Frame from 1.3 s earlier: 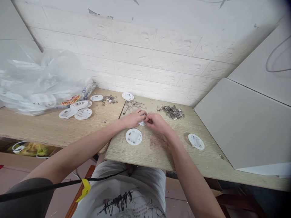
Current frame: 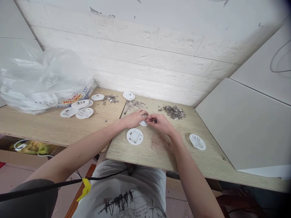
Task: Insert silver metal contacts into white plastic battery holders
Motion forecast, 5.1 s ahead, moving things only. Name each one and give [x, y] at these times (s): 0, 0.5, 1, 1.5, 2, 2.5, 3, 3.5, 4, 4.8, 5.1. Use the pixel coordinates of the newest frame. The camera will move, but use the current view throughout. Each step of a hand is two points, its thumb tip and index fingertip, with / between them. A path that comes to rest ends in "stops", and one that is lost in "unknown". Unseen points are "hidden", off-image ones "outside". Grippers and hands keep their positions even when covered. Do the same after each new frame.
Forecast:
round white plastic battery holder: [143, 122] [144, 122] [144, 122] [145, 120] [145, 112] [147, 117] [147, 118] [147, 118] [146, 118] stops
small thin screwdriver: [153, 120] [153, 120] [153, 117] [153, 115] [163, 108] [157, 112] [154, 113] [154, 111] [154, 111] [153, 114] [152, 114]
left hand: [138, 121]/[147, 123] [138, 121]/[147, 122] [139, 121]/[149, 120] [140, 121]/[150, 121] [148, 115]/[148, 109] [151, 119]/[152, 116] [152, 115]/[152, 116] [151, 112]/[151, 116] [149, 113]/[149, 115] [147, 115]/[148, 115] [146, 116]/[147, 115]
right hand: [149, 122]/[147, 124] [149, 122]/[146, 123] [148, 122]/[148, 125] [149, 119]/[150, 120] [154, 111]/[154, 109] [152, 112]/[151, 113] [150, 113]/[150, 114] [148, 114]/[150, 113] [149, 113]/[149, 112] [150, 110]/[149, 113] [148, 112]/[147, 114]

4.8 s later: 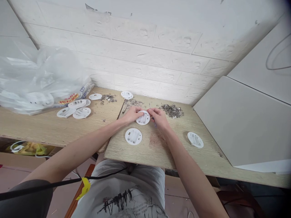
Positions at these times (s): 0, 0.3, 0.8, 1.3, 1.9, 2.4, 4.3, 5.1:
round white plastic battery holder: [143, 117] [142, 118] [146, 112] [144, 112] [144, 113] [145, 112] [144, 122] [142, 125]
left hand: [145, 114]/[147, 114] [145, 115]/[146, 114] [145, 107]/[148, 108] [143, 102]/[145, 108] [146, 105]/[146, 110] [147, 109]/[148, 109] [142, 119]/[143, 120] [143, 120]/[142, 119]
right hand: [148, 109]/[147, 112] [146, 111]/[145, 113] [150, 110]/[150, 110] [152, 114]/[148, 113] [151, 114]/[149, 117] [150, 111]/[149, 110] [147, 121]/[148, 121] [146, 120]/[145, 120]

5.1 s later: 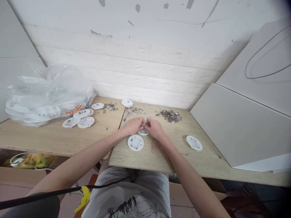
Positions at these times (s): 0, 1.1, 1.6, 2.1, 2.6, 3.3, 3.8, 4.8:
small silver metal contact: hidden hidden hidden [154, 116] [155, 114] [148, 118] [148, 118] [144, 113]
tiny thin wire component: hidden hidden hidden hidden hidden hidden [133, 114] [141, 112]
left hand: [144, 126]/[143, 125] [143, 121]/[142, 125] [142, 122]/[143, 125] [142, 122]/[143, 125] [142, 122]/[143, 125] [133, 115]/[135, 112] [133, 115]/[133, 114] [143, 114]/[141, 113]
right hand: [146, 126]/[146, 126] [159, 115]/[158, 113] [158, 114]/[158, 113] [155, 117]/[154, 116] [156, 115]/[155, 116] [149, 119]/[149, 120] [150, 119]/[148, 120] [144, 116]/[143, 114]

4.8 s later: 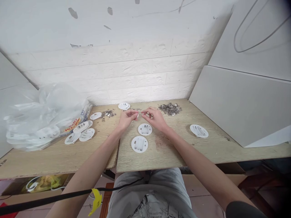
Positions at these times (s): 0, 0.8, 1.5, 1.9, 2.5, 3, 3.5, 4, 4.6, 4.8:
left hand: [140, 114]/[138, 113] [143, 116]/[142, 114] [142, 117]/[142, 116] [143, 118]/[142, 116] [143, 119]/[142, 115] [142, 118]/[144, 115] [142, 117]/[141, 116] stops
right hand: [142, 116]/[141, 114] [141, 117]/[142, 118] [142, 117]/[141, 117] [143, 117]/[142, 116] [142, 116]/[143, 117] [141, 115]/[145, 120] [142, 115]/[145, 117] stops

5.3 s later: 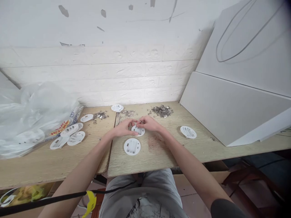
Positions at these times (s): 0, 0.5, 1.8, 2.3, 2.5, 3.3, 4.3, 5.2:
round white plastic battery holder: [138, 130] [138, 125] [138, 120] [138, 119] [138, 119] [139, 121] [134, 119] [133, 124]
left hand: [138, 135]/[138, 123] [139, 131]/[139, 117] [139, 124]/[139, 114] [139, 124]/[139, 114] [139, 124]/[139, 114] [141, 127]/[139, 117] [132, 121]/[136, 113] [138, 123]/[137, 119]
right hand: [137, 126]/[138, 128] [140, 122]/[140, 123] [140, 117]/[144, 120] [142, 117]/[143, 120] [142, 117]/[143, 120] [140, 118]/[142, 122] [139, 117]/[141, 119] [136, 120]/[139, 121]

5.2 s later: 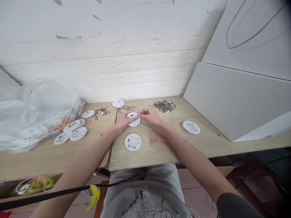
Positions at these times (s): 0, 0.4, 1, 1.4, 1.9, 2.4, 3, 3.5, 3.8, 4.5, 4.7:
round white plastic battery holder: [133, 119] [133, 120] [135, 118] [137, 113] [137, 114] stops
left hand: [139, 118]/[138, 114] [139, 119]/[137, 114] [136, 115]/[137, 110] [133, 113]/[136, 108] [135, 115]/[137, 108] [136, 115]/[137, 109] stops
right hand: [136, 115]/[139, 116] [136, 116]/[139, 117] [139, 114]/[140, 115] [141, 110]/[141, 111] [141, 110]/[142, 112] [141, 110]/[142, 113] [141, 112]/[142, 114] [141, 111]/[143, 115] [141, 111]/[144, 115] [141, 113]/[143, 116] [142, 113]/[143, 116]

